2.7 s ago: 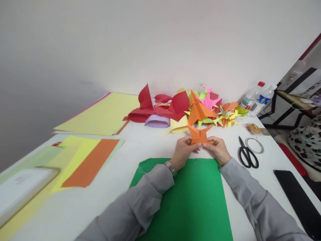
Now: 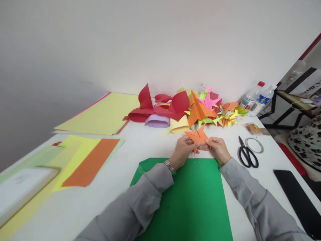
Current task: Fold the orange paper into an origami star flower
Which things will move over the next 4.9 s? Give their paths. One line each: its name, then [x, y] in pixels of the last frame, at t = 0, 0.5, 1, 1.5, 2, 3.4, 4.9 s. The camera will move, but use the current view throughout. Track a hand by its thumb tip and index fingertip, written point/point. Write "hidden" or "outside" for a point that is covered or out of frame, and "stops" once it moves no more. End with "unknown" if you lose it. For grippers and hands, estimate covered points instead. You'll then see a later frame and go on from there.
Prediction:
left hand: [203, 144]/[199, 140] [204, 144]/[201, 141] [204, 146]/[201, 145] [204, 144]/[202, 144] [200, 142]/[202, 141] [203, 146]/[200, 146] [203, 145]/[200, 147]
right hand: [205, 140]/[206, 146] [203, 142]/[204, 147] [202, 145]/[203, 148] [203, 143]/[204, 148] [204, 142]/[205, 146] [202, 142]/[201, 150] [201, 146]/[202, 151]

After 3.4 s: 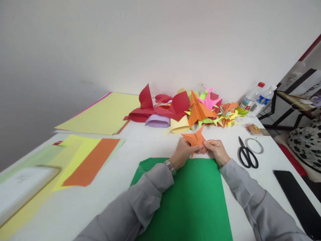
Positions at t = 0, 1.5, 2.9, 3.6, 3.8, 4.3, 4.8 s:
orange origami star flower: [195, 139] [193, 138] [197, 139] [201, 140] stops
left hand: [203, 147]/[200, 147] [203, 145]/[201, 147] [203, 143]/[203, 145] [203, 141]/[202, 149] [203, 142]/[199, 151] [201, 142]/[196, 153] [199, 138]/[196, 148]
right hand: [203, 142]/[202, 150] [201, 146]/[202, 151] [204, 142]/[206, 150] [205, 141]/[205, 141] [204, 141]/[204, 141] [203, 144]/[201, 143] [200, 147]/[201, 139]

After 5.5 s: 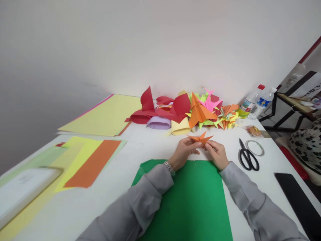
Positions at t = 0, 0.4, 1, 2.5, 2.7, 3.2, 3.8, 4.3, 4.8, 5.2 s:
orange origami star flower: [202, 140] [198, 138] [197, 143] [195, 139] [194, 139] [194, 139] [196, 141] [199, 143] stops
left hand: [201, 144]/[202, 142] [201, 144]/[201, 138] [204, 148]/[201, 139] [200, 144]/[198, 139] [199, 142]/[197, 139] [199, 141]/[197, 138] [202, 143]/[202, 142] [203, 144]/[203, 143] [199, 138]/[199, 144] [187, 130]/[198, 141]
right hand: [206, 145]/[201, 145] [204, 146]/[204, 143] [204, 146]/[202, 146] [201, 147]/[202, 153] [202, 146]/[203, 151] [202, 147]/[202, 153] [201, 147]/[200, 153] [202, 147]/[201, 150] [203, 146]/[205, 150] [204, 144]/[206, 149]

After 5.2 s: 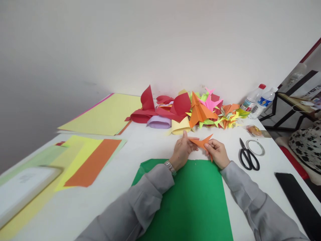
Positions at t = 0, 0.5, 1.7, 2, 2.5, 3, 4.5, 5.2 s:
orange origami star flower: [202, 143] [203, 143] [204, 148] [203, 148] [202, 151] [200, 146] [198, 141] [198, 143]
left hand: [187, 130]/[199, 140] [195, 134]/[199, 141] [205, 148]/[203, 147] [205, 147]/[204, 145] [205, 148]/[203, 150] [202, 143]/[200, 145] [196, 137]/[196, 140] [197, 139]/[197, 142]
right hand: [204, 144]/[206, 148] [205, 143]/[207, 147] [207, 141]/[207, 144] [207, 141]/[206, 144] [209, 140]/[206, 143] [201, 147]/[203, 152] [201, 148]/[201, 147] [205, 143]/[202, 154]

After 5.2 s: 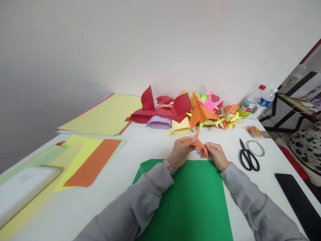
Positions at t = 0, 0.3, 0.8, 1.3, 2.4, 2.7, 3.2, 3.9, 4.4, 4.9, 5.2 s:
orange origami star flower: [198, 143] [199, 143] [200, 145] [199, 144] [198, 146] [198, 146] [199, 146] [201, 145] [201, 151] stops
left hand: [197, 139]/[197, 142] [198, 139]/[197, 142] [200, 142]/[199, 143] [203, 146]/[201, 146] [199, 143]/[197, 143] [200, 143]/[197, 143] [200, 143]/[198, 144] [202, 144]/[201, 141] [204, 149]/[200, 147] [205, 152]/[201, 150] [206, 152]/[202, 150]
right hand: [205, 143]/[202, 154] [203, 145]/[205, 158] [205, 144]/[203, 157] [200, 149]/[203, 160] [204, 145]/[208, 161] [201, 147]/[207, 161] [206, 142]/[206, 158] [201, 148]/[203, 158] [204, 146]/[205, 148] [207, 145]/[209, 152] [209, 143]/[209, 153]

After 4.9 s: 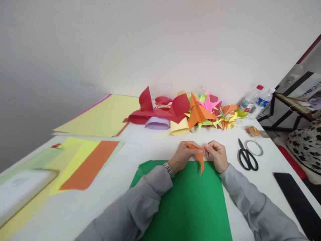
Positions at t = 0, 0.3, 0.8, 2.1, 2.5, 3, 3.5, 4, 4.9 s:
orange origami star flower: [200, 154] [200, 153] [199, 151] [200, 151] [201, 151] [200, 151] [203, 149] [201, 146] [197, 146]
left hand: [203, 152]/[200, 150] [204, 153]/[201, 150] [202, 146]/[200, 148] [193, 136]/[193, 139] [194, 138]/[194, 139] [193, 137]/[193, 140] [205, 149]/[203, 152] [202, 146]/[199, 151] [201, 146]/[198, 151]
right hand: [205, 145]/[208, 153] [207, 143]/[208, 153] [207, 147]/[206, 151] [200, 150]/[203, 157] [201, 149]/[203, 155] [200, 150]/[201, 155] [204, 145]/[204, 151] [200, 149]/[204, 160] [198, 151]/[199, 160]

